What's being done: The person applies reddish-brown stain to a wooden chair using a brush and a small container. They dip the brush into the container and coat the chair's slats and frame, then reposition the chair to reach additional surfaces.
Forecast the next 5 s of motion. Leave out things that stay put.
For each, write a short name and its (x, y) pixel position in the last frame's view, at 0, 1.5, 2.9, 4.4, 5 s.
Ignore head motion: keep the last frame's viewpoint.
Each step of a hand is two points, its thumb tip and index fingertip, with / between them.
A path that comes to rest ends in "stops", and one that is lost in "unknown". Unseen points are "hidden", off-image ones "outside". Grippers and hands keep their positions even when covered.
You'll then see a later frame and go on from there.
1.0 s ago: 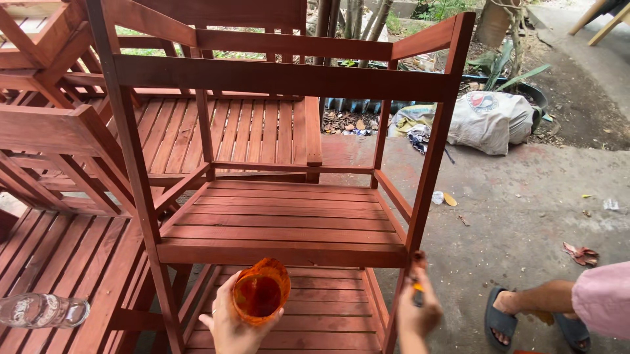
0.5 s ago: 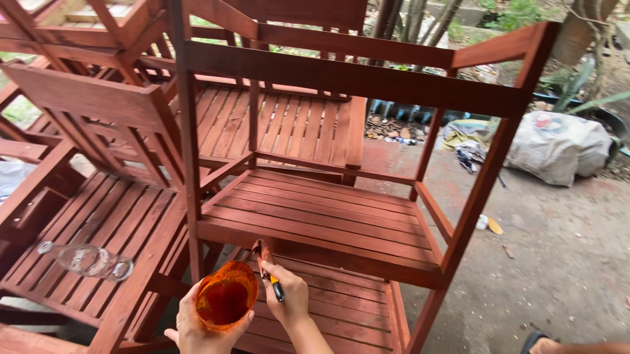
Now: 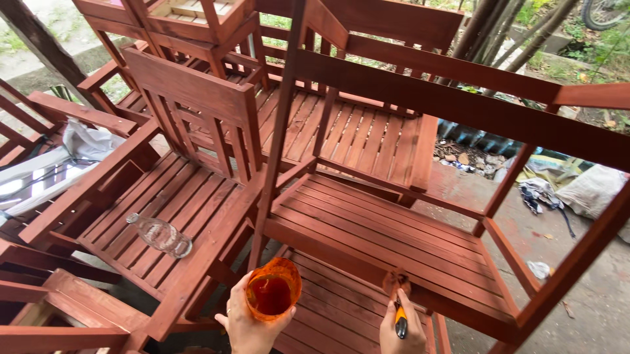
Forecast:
small orange stain cup: (273, 291) (200, 218) (226, 278) (209, 325) (219, 321)
paintbrush with yellow and black handle: (399, 303) (265, 232) (264, 295) (268, 278) (282, 152)
left hand: (294, 310)/(252, 272) (212, 235)/(182, 195) (242, 296)/(205, 254) (213, 325)/(187, 310) (217, 321)/(199, 307)
right hand: (393, 299)/(403, 287) (268, 244)/(256, 226) (258, 303)/(246, 286) (271, 284)/(261, 278) (283, 154)/(273, 148)

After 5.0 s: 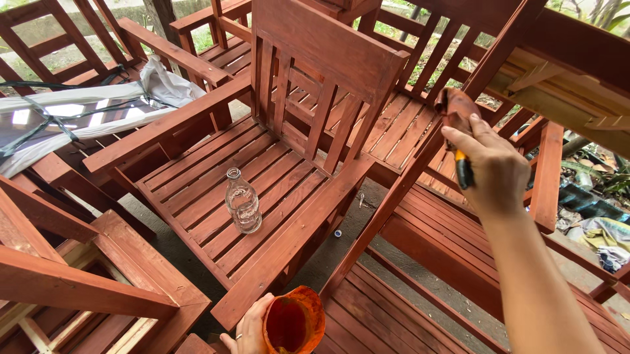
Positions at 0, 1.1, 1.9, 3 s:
small orange stain cup: (292, 323) (275, 342) (280, 338) (266, 352)
paintbrush with yellow and black handle: (460, 138) (355, 279) (337, 304) (332, 310)
left hand: (291, 322)/(270, 298) outside/(254, 309) outside/(261, 306) outside/(248, 322)
right hand: (458, 140)/(449, 130) (357, 280)/(342, 274) (341, 308)/(329, 298) (332, 316)/(323, 305)

